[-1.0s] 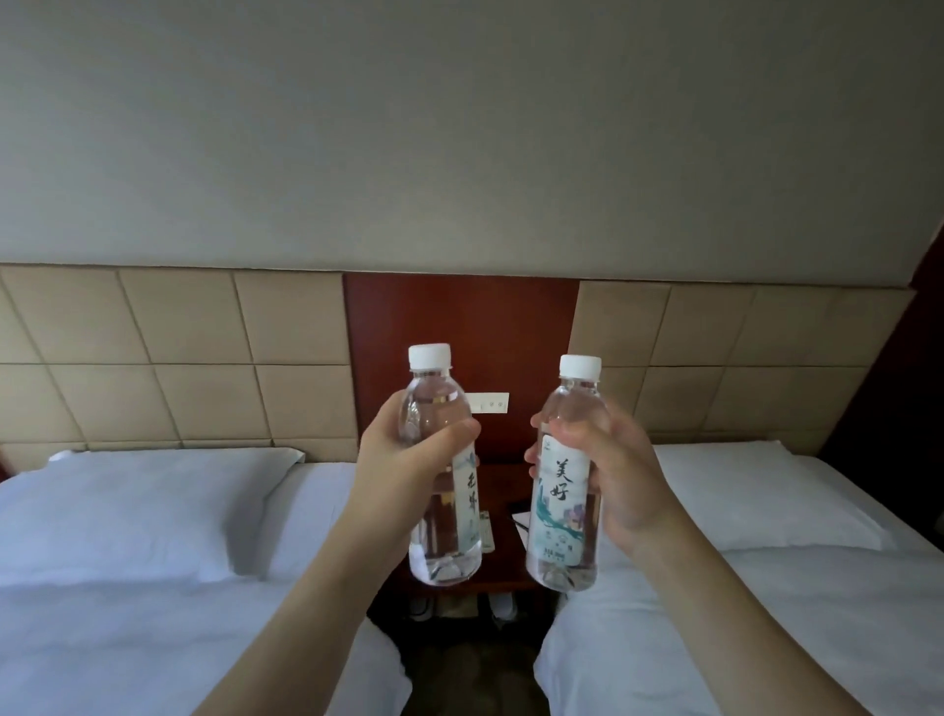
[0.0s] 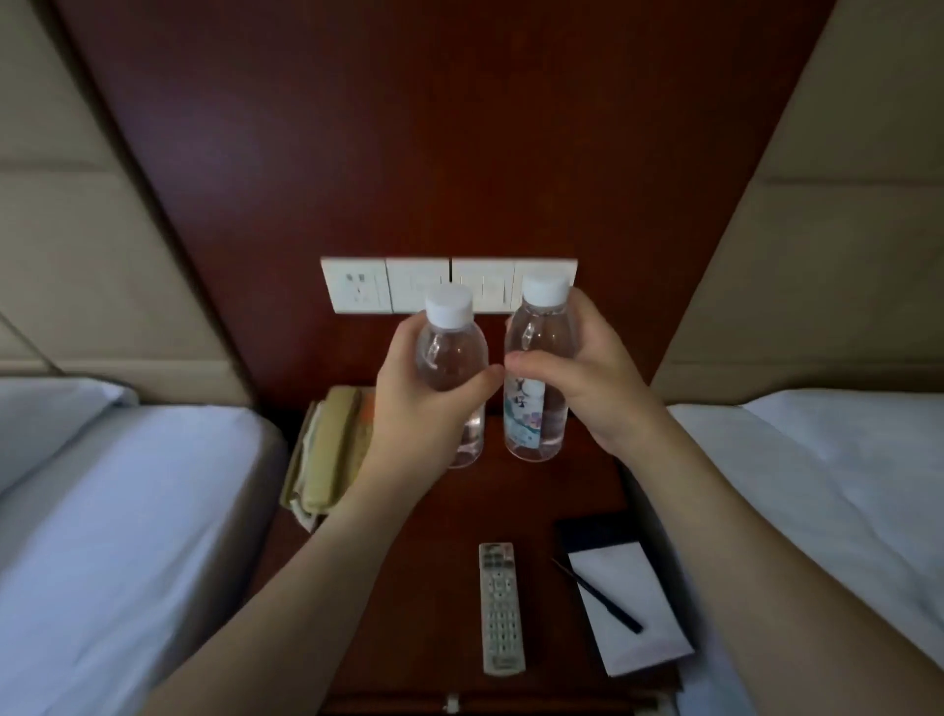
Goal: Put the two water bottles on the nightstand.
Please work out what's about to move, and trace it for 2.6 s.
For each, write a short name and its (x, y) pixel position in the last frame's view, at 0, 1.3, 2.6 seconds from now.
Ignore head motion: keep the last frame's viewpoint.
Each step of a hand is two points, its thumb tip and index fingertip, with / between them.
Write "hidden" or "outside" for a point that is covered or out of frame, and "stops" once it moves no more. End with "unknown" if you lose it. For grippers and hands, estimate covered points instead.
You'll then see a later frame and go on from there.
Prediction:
clear water bottle with white cap: (451, 378) (466, 419) (467, 392)
clear water bottle with white cap: (538, 369) (510, 424) (508, 389)
left hand: (498, 385)/(462, 340) (482, 463)/(458, 420) (486, 437)/(460, 409)
right hand: (503, 373)/(516, 319) (498, 473)/(506, 434) (491, 444)/(502, 404)

